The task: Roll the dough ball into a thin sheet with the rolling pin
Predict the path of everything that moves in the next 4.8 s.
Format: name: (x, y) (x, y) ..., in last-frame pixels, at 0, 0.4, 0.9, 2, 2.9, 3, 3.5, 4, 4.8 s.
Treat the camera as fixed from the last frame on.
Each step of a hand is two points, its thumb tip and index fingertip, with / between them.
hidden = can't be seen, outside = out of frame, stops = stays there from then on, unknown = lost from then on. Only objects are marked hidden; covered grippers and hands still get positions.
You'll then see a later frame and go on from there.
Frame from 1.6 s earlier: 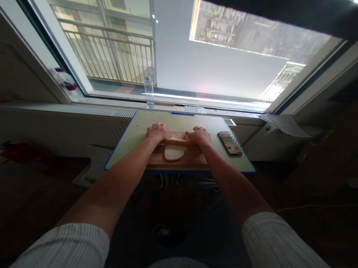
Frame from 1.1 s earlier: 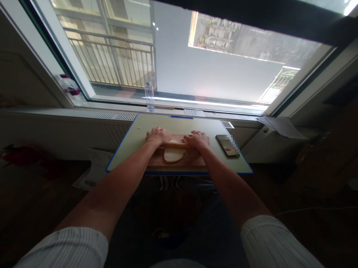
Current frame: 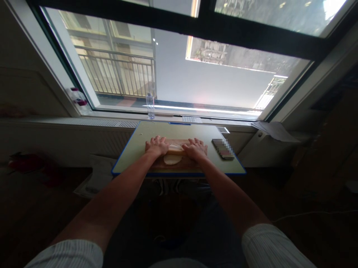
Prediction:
left hand: (169, 143)/(166, 139) (168, 145)/(166, 143) (167, 150)/(165, 148) (169, 144)/(166, 140) (170, 138)/(165, 137) (169, 137)/(165, 137) (168, 135)/(166, 136) (170, 138)/(165, 139) (169, 140)/(166, 140)
right hand: (184, 145)/(189, 139) (186, 147)/(188, 143) (186, 151)/(189, 148) (182, 147)/(188, 141) (184, 141)/(188, 138) (184, 140)/(188, 138) (184, 137)/(187, 136) (183, 141)/(187, 138) (182, 143)/(187, 142)

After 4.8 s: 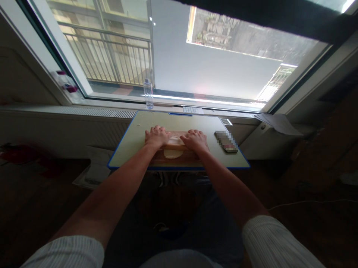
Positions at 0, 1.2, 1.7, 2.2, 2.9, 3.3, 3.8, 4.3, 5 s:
wooden rolling pin: (176, 147) (175, 153) (175, 156) (175, 156) (175, 150) (175, 148) (175, 146) (175, 143) (175, 142)
left hand: (169, 132)/(165, 132) (168, 141)/(165, 137) (167, 146)/(165, 142) (167, 148)/(166, 143) (169, 140)/(166, 134) (170, 135)/(167, 132) (169, 131)/(166, 130) (168, 127)/(165, 127) (167, 125)/(165, 125)
right hand: (183, 136)/(188, 134) (183, 144)/(189, 137) (183, 149)/(188, 143) (182, 149)/(187, 145) (181, 143)/(183, 140) (181, 138)/(186, 135) (182, 134)/(187, 132) (184, 130)/(189, 128) (184, 128)/(189, 126)

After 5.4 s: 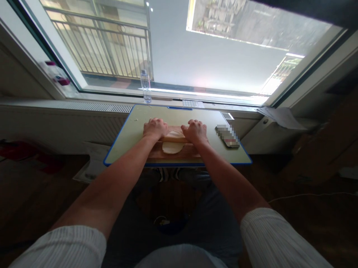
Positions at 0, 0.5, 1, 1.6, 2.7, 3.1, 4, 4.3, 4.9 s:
wooden rolling pin: (174, 140) (173, 140) (174, 139) (174, 137) (174, 131) (174, 131) (173, 134) (174, 135) (174, 139)
left hand: (165, 124)/(163, 125) (170, 127)/(166, 126) (172, 127)/(167, 126) (170, 124)/(166, 126) (167, 114)/(161, 113) (166, 114)/(161, 114) (167, 120)/(164, 121) (167, 122)/(164, 122) (167, 128)/(165, 127)
right hand: (184, 125)/(189, 124) (182, 134)/(181, 134) (180, 131)/(182, 130) (179, 127)/(184, 128) (180, 118)/(186, 120) (179, 119)/(185, 121) (179, 124)/(187, 125) (180, 126)/(186, 127) (182, 132)/(185, 131)

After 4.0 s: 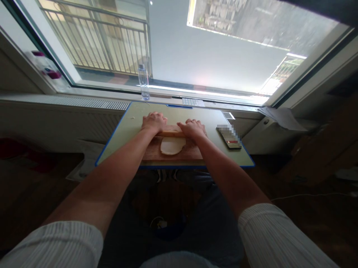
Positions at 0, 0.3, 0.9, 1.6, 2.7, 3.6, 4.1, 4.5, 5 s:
wooden rolling pin: (172, 134) (173, 135) (173, 139) (174, 146) (173, 141) (172, 136) (172, 135) (172, 132) (171, 130)
left hand: (165, 118)/(162, 119) (166, 120)/(163, 121) (166, 127)/(164, 126) (164, 137)/(163, 133) (165, 132)/(164, 128) (164, 125)/(162, 125) (163, 121)/(160, 123) (162, 117)/(159, 120) (163, 115)/(159, 115)
right hand: (178, 123)/(186, 124) (179, 125)/(185, 126) (182, 132)/(185, 131) (182, 141)/(189, 135) (180, 135)/(187, 130) (178, 127)/(184, 128) (177, 124)/(184, 125) (177, 120)/(184, 123) (178, 117)/(184, 120)

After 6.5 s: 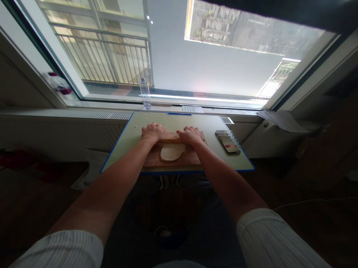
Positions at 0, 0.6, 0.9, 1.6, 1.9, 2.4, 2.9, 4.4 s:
wooden rolling pin: (172, 141) (172, 143) (173, 145) (173, 148) (174, 146) (173, 143) (174, 144) (174, 146)
left hand: (165, 129)/(162, 130) (165, 133)/(163, 132) (165, 135)/(163, 133) (162, 142)/(162, 138) (165, 136)/(163, 129) (165, 130)/(161, 128) (166, 132)/(162, 131) (166, 135)/(164, 131)
right hand: (178, 131)/(184, 131) (180, 135)/(184, 135) (180, 140)/(182, 138) (179, 141)/(186, 137) (181, 131)/(187, 130) (179, 129)/(186, 129) (179, 131)/(188, 129) (182, 134)/(186, 131)

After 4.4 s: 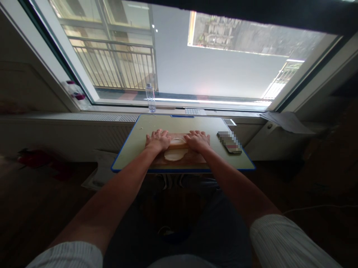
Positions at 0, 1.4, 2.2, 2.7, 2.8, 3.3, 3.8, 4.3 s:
wooden rolling pin: (177, 147) (179, 151) (181, 156) (181, 159) (180, 157) (178, 158) (178, 159) (177, 154)
left hand: (170, 136)/(168, 132) (170, 143)/(168, 138) (171, 151)/(170, 143) (170, 155)/(170, 146) (170, 153)/(170, 145) (165, 151)/(168, 147) (165, 153)/(166, 147) (165, 145)/(166, 140)
right hand: (185, 135)/(189, 132) (189, 143)/(191, 143) (192, 150)/(198, 143) (192, 156)/(199, 148) (192, 153)/(199, 147) (191, 154)/(192, 152) (191, 158)/(192, 153) (190, 147)/(192, 144)

